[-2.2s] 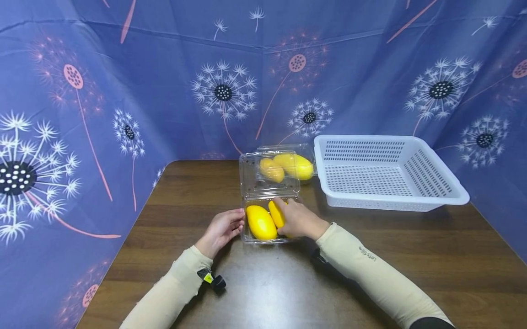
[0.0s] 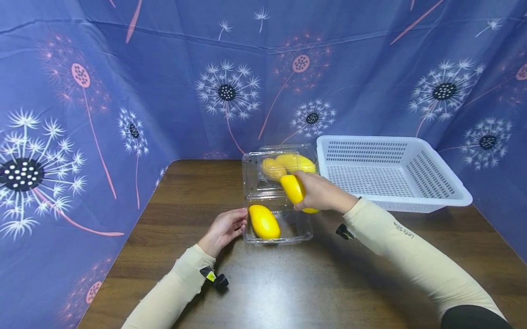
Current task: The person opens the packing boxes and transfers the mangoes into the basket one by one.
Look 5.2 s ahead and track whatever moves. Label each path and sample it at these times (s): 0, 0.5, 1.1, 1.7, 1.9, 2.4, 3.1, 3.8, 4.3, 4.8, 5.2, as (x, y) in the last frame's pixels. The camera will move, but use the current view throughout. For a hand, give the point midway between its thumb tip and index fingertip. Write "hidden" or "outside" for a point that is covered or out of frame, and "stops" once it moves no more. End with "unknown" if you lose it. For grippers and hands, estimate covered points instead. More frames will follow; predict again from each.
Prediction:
yellow mango: (296, 192) (301, 179) (313, 167) (331, 154) (333, 154) (334, 155) (329, 159) (325, 166) (324, 166) (330, 168) (330, 168)
right hand: (298, 191) (308, 178) (322, 166) (336, 151) (340, 151) (344, 152) (339, 163) (338, 170) (339, 168) (341, 166) (342, 161)

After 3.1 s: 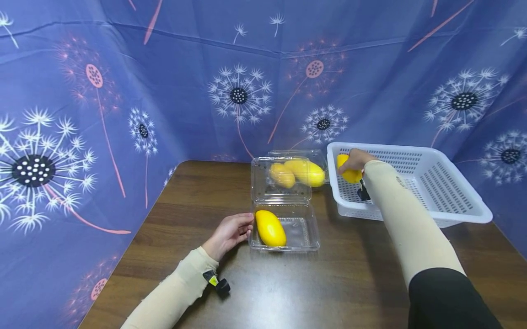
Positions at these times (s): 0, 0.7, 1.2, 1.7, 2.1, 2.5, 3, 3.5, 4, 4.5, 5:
right hand: (351, 170) (349, 178) (350, 176) (352, 174) (353, 168) (353, 163) (348, 161) (344, 162) (335, 165) (328, 167) (322, 171)

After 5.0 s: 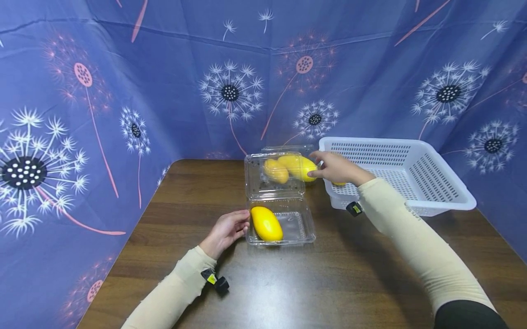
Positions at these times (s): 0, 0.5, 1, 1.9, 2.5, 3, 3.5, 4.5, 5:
right hand: (314, 166) (306, 172) (300, 179) (287, 196) (279, 207) (272, 216) (267, 219) stops

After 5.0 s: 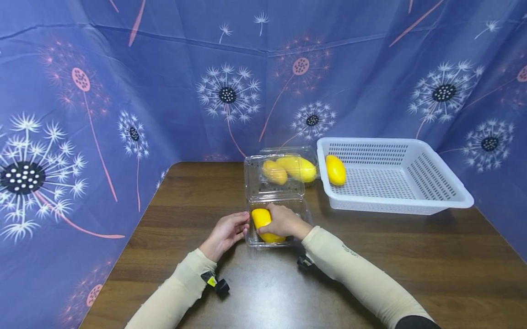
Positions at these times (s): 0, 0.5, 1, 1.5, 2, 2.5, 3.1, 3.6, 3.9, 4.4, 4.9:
yellow mango: (267, 226) (269, 226) (272, 224) (276, 223) (276, 221) (278, 216) (277, 207) (282, 200) (284, 195) (291, 185) (298, 177)
right hand: (265, 222) (267, 221) (270, 219) (274, 217) (274, 215) (275, 210) (276, 202) (280, 193) (284, 187) (291, 178) (297, 169)

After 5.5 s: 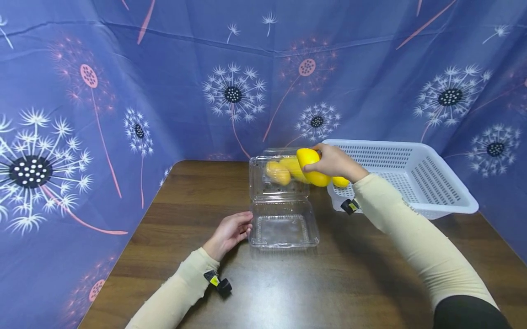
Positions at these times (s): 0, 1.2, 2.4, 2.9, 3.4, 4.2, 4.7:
yellow mango: (313, 167) (337, 155) (354, 161) (361, 166) (361, 172) stops
right hand: (314, 159) (339, 148) (358, 158) (366, 162) (366, 166) stops

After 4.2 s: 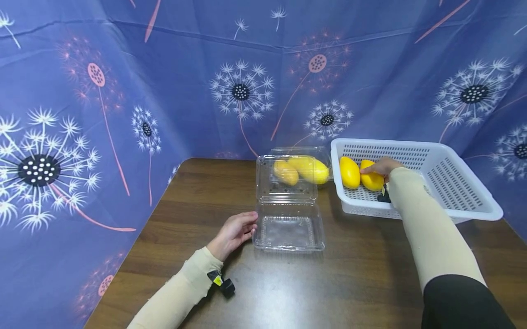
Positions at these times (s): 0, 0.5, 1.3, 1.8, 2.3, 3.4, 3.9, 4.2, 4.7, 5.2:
right hand: (376, 169) (380, 169) (381, 161) (379, 157) (378, 157) (372, 162) (366, 168) (364, 171) (358, 179) (351, 193)

